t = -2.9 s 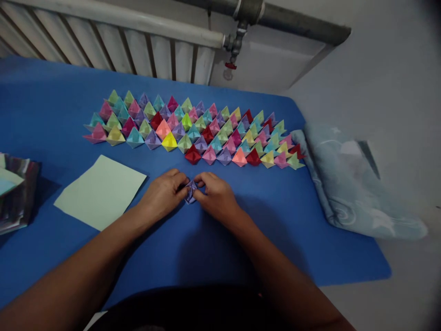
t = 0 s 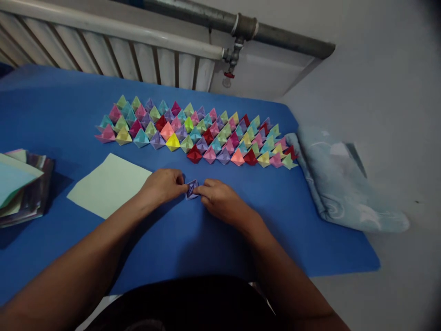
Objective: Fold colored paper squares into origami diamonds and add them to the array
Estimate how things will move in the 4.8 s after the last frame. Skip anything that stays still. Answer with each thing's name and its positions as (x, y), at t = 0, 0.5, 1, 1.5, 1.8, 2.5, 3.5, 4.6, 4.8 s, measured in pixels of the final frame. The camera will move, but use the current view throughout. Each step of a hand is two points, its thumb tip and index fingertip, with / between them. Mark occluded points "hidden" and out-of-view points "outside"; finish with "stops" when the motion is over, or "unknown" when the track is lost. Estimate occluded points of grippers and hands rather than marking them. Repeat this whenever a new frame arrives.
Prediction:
purple origami diamond: (192, 189) (193, 190) (194, 190) (192, 190) (193, 189) (178, 155) stops
left hand: (187, 185)/(180, 189) (188, 186)/(180, 187) (187, 187)/(181, 188) (183, 199)/(183, 196) (187, 199)/(186, 201) (173, 161)/(176, 163) (179, 159)/(180, 161) stops
right hand: (204, 194)/(191, 194) (204, 193)/(191, 193) (202, 194)/(192, 195) (220, 175)/(217, 175) (220, 175)/(216, 176) (219, 175)/(214, 177) (218, 175)/(214, 177) (196, 161)/(191, 159) (196, 161)/(191, 160)

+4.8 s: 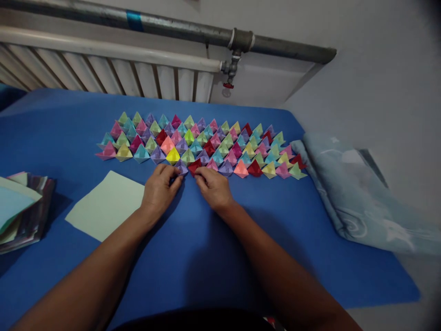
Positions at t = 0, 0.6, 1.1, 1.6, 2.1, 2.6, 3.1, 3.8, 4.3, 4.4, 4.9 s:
pale green paper square: (108, 204) (108, 204) (108, 204) (108, 204) (108, 204) (108, 204) (108, 204) (108, 204) (108, 205) (114, 210) (162, 280)
left hand: (180, 175)/(180, 174) (180, 175)/(180, 173) (179, 175)/(180, 173) (180, 173)/(180, 172) (180, 173)/(180, 172) (177, 175)/(179, 169) (140, 160)/(145, 157) (73, 185)/(79, 179) (108, 241)/(120, 232) (107, 249)/(119, 241) outside
right hand: (197, 175)/(191, 175) (199, 177)/(191, 177) (194, 178)/(190, 175) (197, 176)/(191, 174) (196, 177)/(191, 175) (193, 188)/(189, 189) (194, 193)/(192, 197) (193, 192)/(190, 195) (194, 194)/(191, 197) (196, 198)/(192, 201) (205, 278)/(183, 271)

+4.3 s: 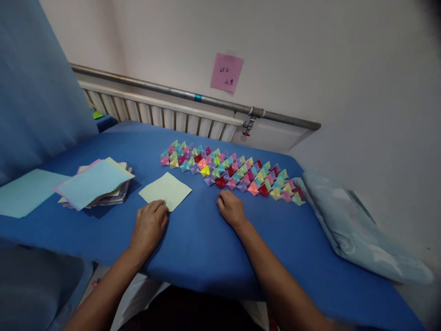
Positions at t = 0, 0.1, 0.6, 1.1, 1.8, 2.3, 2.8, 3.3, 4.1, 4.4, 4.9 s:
pale green paper square: (165, 191) (170, 195) (196, 247) (194, 245) (195, 235) (196, 236) (195, 235) (194, 235) (192, 230) stops
left hand: (164, 212)/(170, 211) (166, 215)/(171, 215) (169, 274)/(176, 281) (172, 258)/(180, 246) (180, 246)/(194, 243) (189, 254)/(195, 250) (193, 252)/(199, 252) (193, 252)/(197, 251) (199, 243)/(191, 247) (197, 242)/(190, 247) (188, 241)/(188, 239)
right hand: (220, 197)/(217, 200) (222, 200)/(218, 203) (227, 253)/(212, 242) (219, 254)/(211, 247) (219, 243)/(215, 224) (212, 234)/(204, 222) (217, 244)/(212, 234) (217, 258)/(210, 249) (216, 243)/(215, 247) (216, 243)/(217, 248) (217, 244)/(212, 239)

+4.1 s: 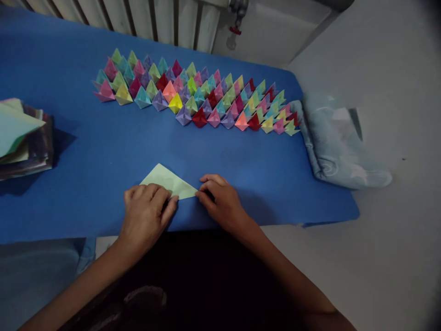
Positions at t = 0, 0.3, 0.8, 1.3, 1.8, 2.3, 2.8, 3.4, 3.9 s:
pale green paper square: (167, 183) (166, 183) (167, 184) (169, 186) (169, 184) (186, 211) (187, 199) (189, 196) (187, 188)
left hand: (176, 196)/(170, 201) (174, 196)/(168, 201) (164, 197)/(164, 194) (173, 208)/(175, 201) (170, 200)/(173, 200) (169, 195)/(169, 189) (174, 204)/(183, 202) (178, 208)/(185, 205) (180, 203)/(181, 201)
right hand: (198, 191)/(198, 195) (198, 190)/(200, 195) (199, 192)/(194, 187) (201, 196)/(199, 204) (200, 195)/(195, 188) (183, 190)/(180, 174) (197, 199)/(185, 174) (207, 211)/(198, 202) (208, 203)/(205, 205)

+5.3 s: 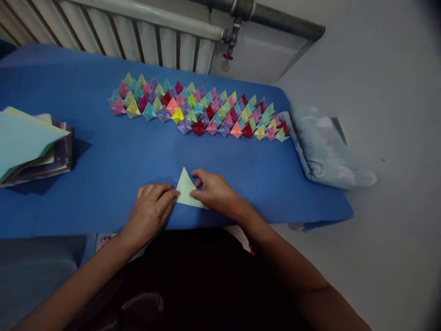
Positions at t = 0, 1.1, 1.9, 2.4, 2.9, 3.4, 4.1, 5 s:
pale green paper square: (187, 191) (206, 129) (205, 142) (205, 146) (204, 137) (204, 137) (204, 157) (202, 151)
left hand: (175, 198)/(180, 193) (199, 130)/(191, 136) (197, 133)/(192, 145) (197, 138)/(193, 148) (197, 133)/(192, 143) (199, 137)/(194, 145) (201, 149)/(194, 157) (198, 147)/(190, 152)
right hand: (193, 192)/(187, 178) (215, 119)/(218, 123) (222, 120)/(220, 124) (213, 130)/(215, 123) (199, 138)/(203, 131) (206, 132)/(207, 136) (209, 143)/(206, 138) (212, 130)/(210, 135)

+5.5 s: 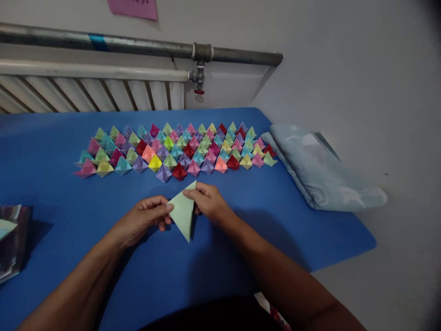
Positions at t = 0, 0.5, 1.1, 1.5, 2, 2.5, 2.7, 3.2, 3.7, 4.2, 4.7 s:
pale green paper square: (183, 211) (172, 202) (173, 207) (180, 209) (184, 208) (175, 219) (171, 222) (167, 217) (171, 219) (171, 217) (180, 276)
left hand: (178, 206)/(170, 213) (167, 197)/(161, 204) (166, 200)/(163, 207) (170, 203)/(167, 211) (174, 201)/(174, 214) (169, 193)/(174, 209) (172, 197)/(169, 209) (168, 198)/(164, 205) (172, 200)/(166, 210) (174, 214)/(173, 212) (170, 273)/(174, 257)
right hand: (182, 189)/(186, 198) (181, 188)/(184, 189) (180, 188)/(183, 190) (182, 198)/(183, 191) (181, 203)/(183, 195) (182, 206)/(177, 206) (178, 209)/(170, 210) (186, 195)/(178, 188) (169, 207)/(182, 212) (173, 209)/(181, 215) (194, 269)/(187, 274)

